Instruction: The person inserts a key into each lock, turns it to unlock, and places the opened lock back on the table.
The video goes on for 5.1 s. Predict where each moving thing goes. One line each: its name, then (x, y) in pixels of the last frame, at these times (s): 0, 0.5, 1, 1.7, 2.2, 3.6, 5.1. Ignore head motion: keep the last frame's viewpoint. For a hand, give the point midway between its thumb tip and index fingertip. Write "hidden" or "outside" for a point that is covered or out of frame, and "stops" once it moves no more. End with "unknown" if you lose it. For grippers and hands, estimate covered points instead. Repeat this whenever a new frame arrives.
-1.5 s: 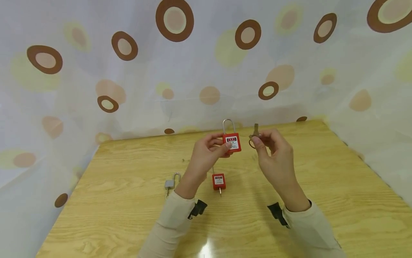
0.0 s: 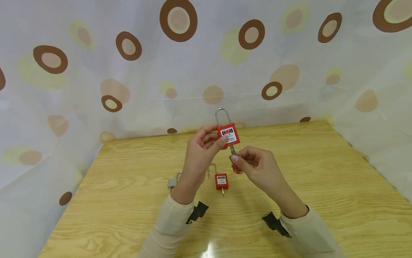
red padlock with white label: (229, 135) (228, 135) (228, 134) (229, 135) (226, 134) (238, 141) (222, 158)
key with red ring: (234, 156) (234, 155) (234, 153) (235, 152) (234, 148) (242, 159) (230, 174)
left hand: (227, 132) (228, 133) (228, 134) (228, 134) (226, 133) (237, 138) (214, 132)
right hand: (236, 159) (236, 158) (236, 156) (237, 155) (238, 151) (245, 143) (231, 159)

